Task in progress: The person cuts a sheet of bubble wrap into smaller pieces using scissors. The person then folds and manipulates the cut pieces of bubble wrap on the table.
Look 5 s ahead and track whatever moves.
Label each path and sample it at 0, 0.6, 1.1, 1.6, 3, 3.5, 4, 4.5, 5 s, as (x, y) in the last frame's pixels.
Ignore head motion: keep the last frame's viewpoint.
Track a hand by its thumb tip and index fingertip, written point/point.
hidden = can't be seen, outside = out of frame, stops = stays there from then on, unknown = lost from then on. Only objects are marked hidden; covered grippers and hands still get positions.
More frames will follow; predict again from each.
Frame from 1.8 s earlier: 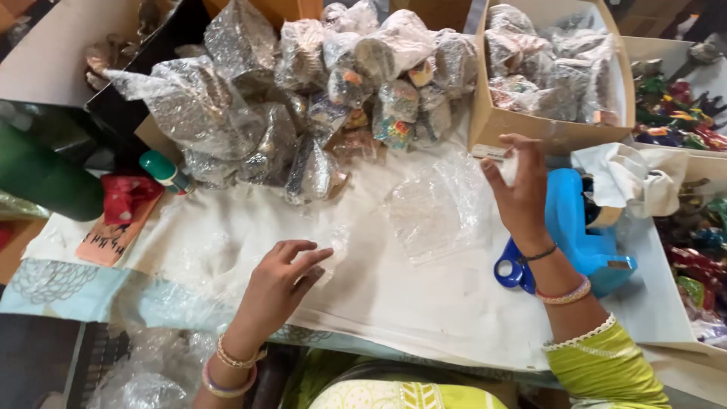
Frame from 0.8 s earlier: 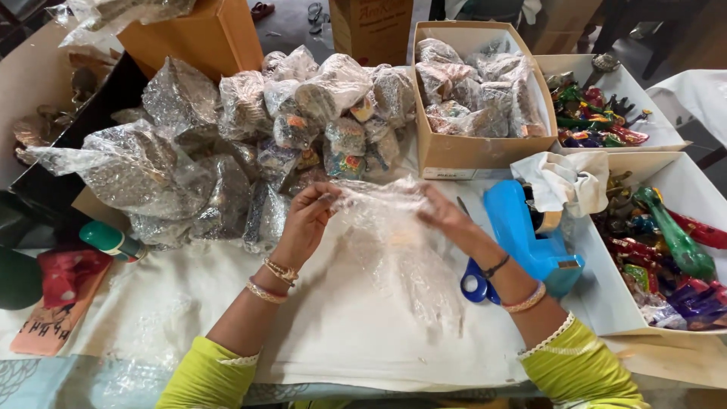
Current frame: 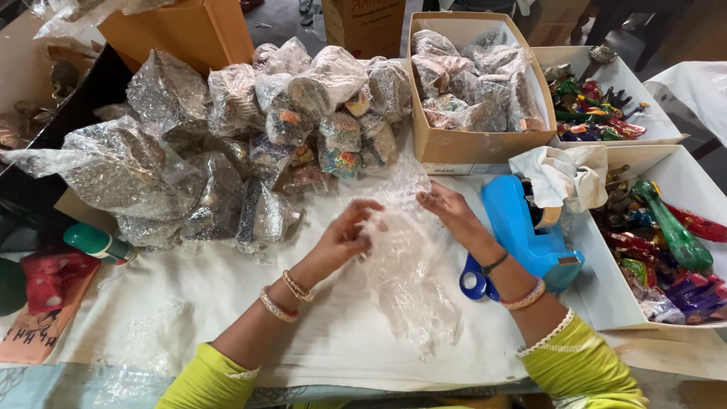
clear bubble wrap sheet: (407, 273) (385, 260) (386, 230) (365, 222) (365, 248) (385, 238) (380, 239) (383, 230) (382, 230)
small bubble wrap piece: (407, 184) (428, 203) stops
crumpled whitish plastic scrap: hidden (473, 173) hidden hidden hidden hidden hidden (612, 316) hidden
left hand: (372, 243)/(380, 210) (355, 230)/(367, 209) (344, 213)/(349, 175) (307, 188)/(307, 171) (359, 218)/(353, 211) (334, 233)/(340, 207) (375, 249)/(382, 226) (386, 273)/(404, 245) (393, 273)/(410, 246)
right hand: (419, 195)/(414, 198) (450, 167)/(470, 144) (413, 200)/(418, 205) (408, 235)/(414, 226) (410, 245)/(398, 232) (427, 198)/(433, 213) (429, 199)/(441, 201) (619, 307)/(631, 300) (623, 387)/(628, 384)

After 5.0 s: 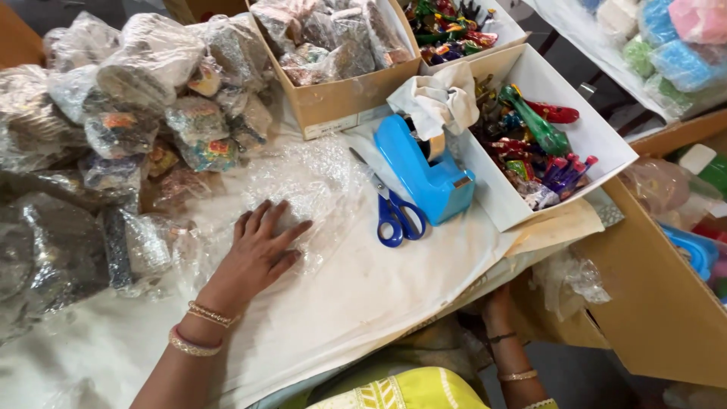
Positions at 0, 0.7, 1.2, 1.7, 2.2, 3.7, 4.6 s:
clear bubble wrap sheet: (273, 216) (273, 226) (266, 233) (257, 237) (290, 226) (280, 226) (284, 224)
blue-handled scissors: (390, 202) (390, 202) (390, 202) (381, 232) (433, 256) (353, 273) (338, 269)
left hand: (300, 256)/(308, 222) (307, 263)/(308, 234) (315, 254)/(310, 230) (320, 263)/(323, 225) (301, 206)/(289, 168) (310, 185)/(303, 158) (291, 189)/(281, 134)
right hand: (525, 276)/(528, 272) (542, 280)/(549, 277) (396, 231)/(394, 214) (403, 258)/(403, 208) (436, 284)/(441, 244) (385, 289)/(380, 269) (382, 282)/(369, 261)

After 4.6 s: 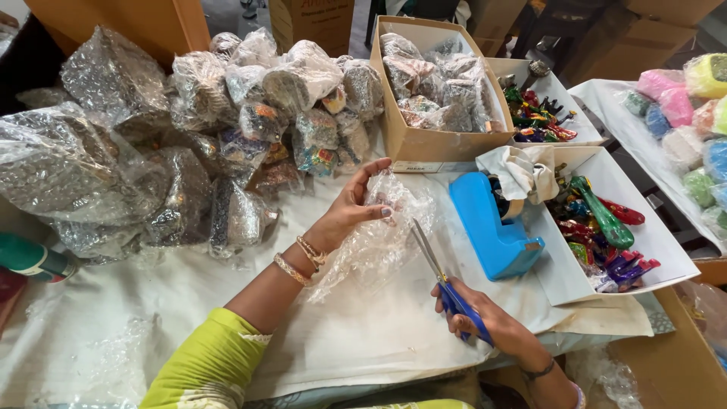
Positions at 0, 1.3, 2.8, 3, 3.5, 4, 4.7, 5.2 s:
clear bubble wrap sheet: (369, 239) (372, 238) (370, 247) (371, 247) (370, 256) (366, 248) stops
blue-handled scissors: (445, 286) (437, 273) (430, 268) (431, 270) (428, 264) (429, 264) (427, 256) (426, 253)
left hand: (388, 210)/(389, 162) (394, 224)/(394, 164) (393, 220)/(395, 164) (390, 218)/(391, 162) (398, 229)/(404, 174) (384, 206)/(391, 171) (389, 209)/(397, 174) (395, 219)/(404, 178)
right hand: (454, 315)/(433, 295) (433, 299)/(434, 292) (425, 293)/(429, 288) (427, 296)/(430, 291) (425, 284)/(425, 282) (426, 288)/(424, 283) (421, 282)/(426, 278) (418, 277)/(428, 272)

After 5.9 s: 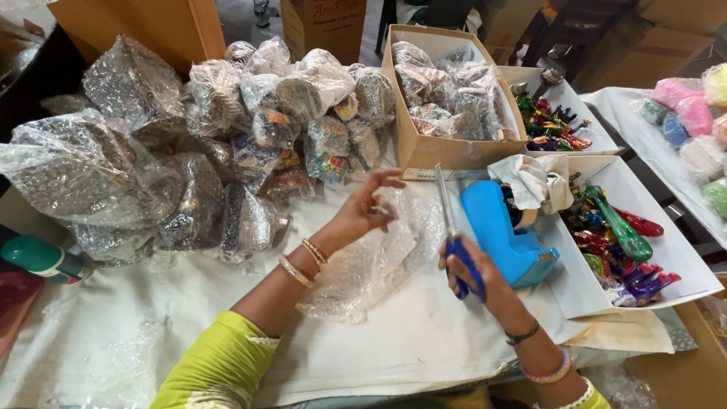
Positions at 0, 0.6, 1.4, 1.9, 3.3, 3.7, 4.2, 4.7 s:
clear bubble wrap sheet: (363, 259) (352, 254) (350, 257) (353, 247) (349, 241) (335, 237) (345, 246) (351, 252)
blue-handled scissors: (452, 239) (411, 209) (414, 221) (432, 201) (434, 199) (460, 281) (464, 348) (456, 344)
left hand: (393, 218)/(401, 172) (354, 183)/(372, 173) (352, 243)/(351, 217) (361, 223)/(351, 216) (363, 226)/(358, 194) (353, 294)/(364, 257) (392, 315)/(384, 290) (384, 301)/(385, 297)
right hand: (450, 256)/(442, 252) (404, 242)/(403, 224) (410, 240)/(417, 231) (424, 221)/(437, 210) (420, 224)/(431, 216) (466, 309)/(447, 295) (462, 373)/(462, 371) (452, 369)/(459, 371)

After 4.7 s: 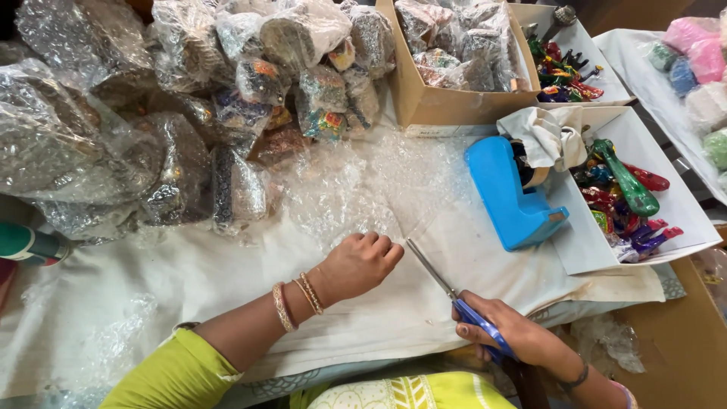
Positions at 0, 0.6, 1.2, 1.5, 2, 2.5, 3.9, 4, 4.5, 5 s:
blue-handled scissors: (457, 300) (450, 294) (450, 292) (451, 293) (446, 287) (443, 281) (442, 272) (440, 271) (454, 275) (441, 267)
left hand: (382, 260)/(384, 256) (385, 267)/(389, 261) (389, 269)/(392, 264) (388, 268)/(392, 262) (391, 271)/(394, 264) (394, 278)/(401, 267) (403, 283)/(402, 278) (406, 286)/(405, 280) (403, 278)/(403, 276) (408, 291)/(404, 287)
right hand: (453, 325)/(458, 325) (450, 318)/(453, 320) (450, 317)/(453, 318) (452, 314)/(455, 318) (446, 305)/(455, 315) (441, 300)/(450, 307) (443, 290)/(445, 296) (442, 291)/(445, 296) (457, 294)/(460, 297) (446, 286)/(445, 292)

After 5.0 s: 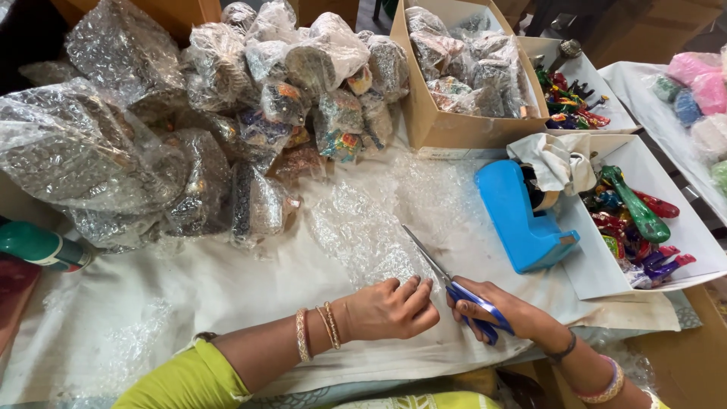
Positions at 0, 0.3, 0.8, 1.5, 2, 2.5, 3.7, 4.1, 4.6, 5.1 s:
clear bubble wrap sheet: (369, 236) (369, 236) (373, 239) (373, 240) (375, 247) stops
blue-handled scissors: (450, 285) (458, 281) (450, 284) (459, 273) (449, 275) (440, 272) stops
left hand: (417, 307)/(415, 302) (415, 305)/(417, 300) (416, 306)/(416, 302) (423, 307)/(420, 286) (411, 289)/(405, 256) stops
right hand: (455, 303)/(453, 310) (459, 301)/(461, 305) (450, 306)/(454, 308) (459, 294)/(460, 298) (444, 297)/(458, 295) (432, 300)/(456, 290) (442, 300)/(456, 275) (432, 297)/(447, 270) (433, 301)/(444, 267) (438, 302)/(452, 270)

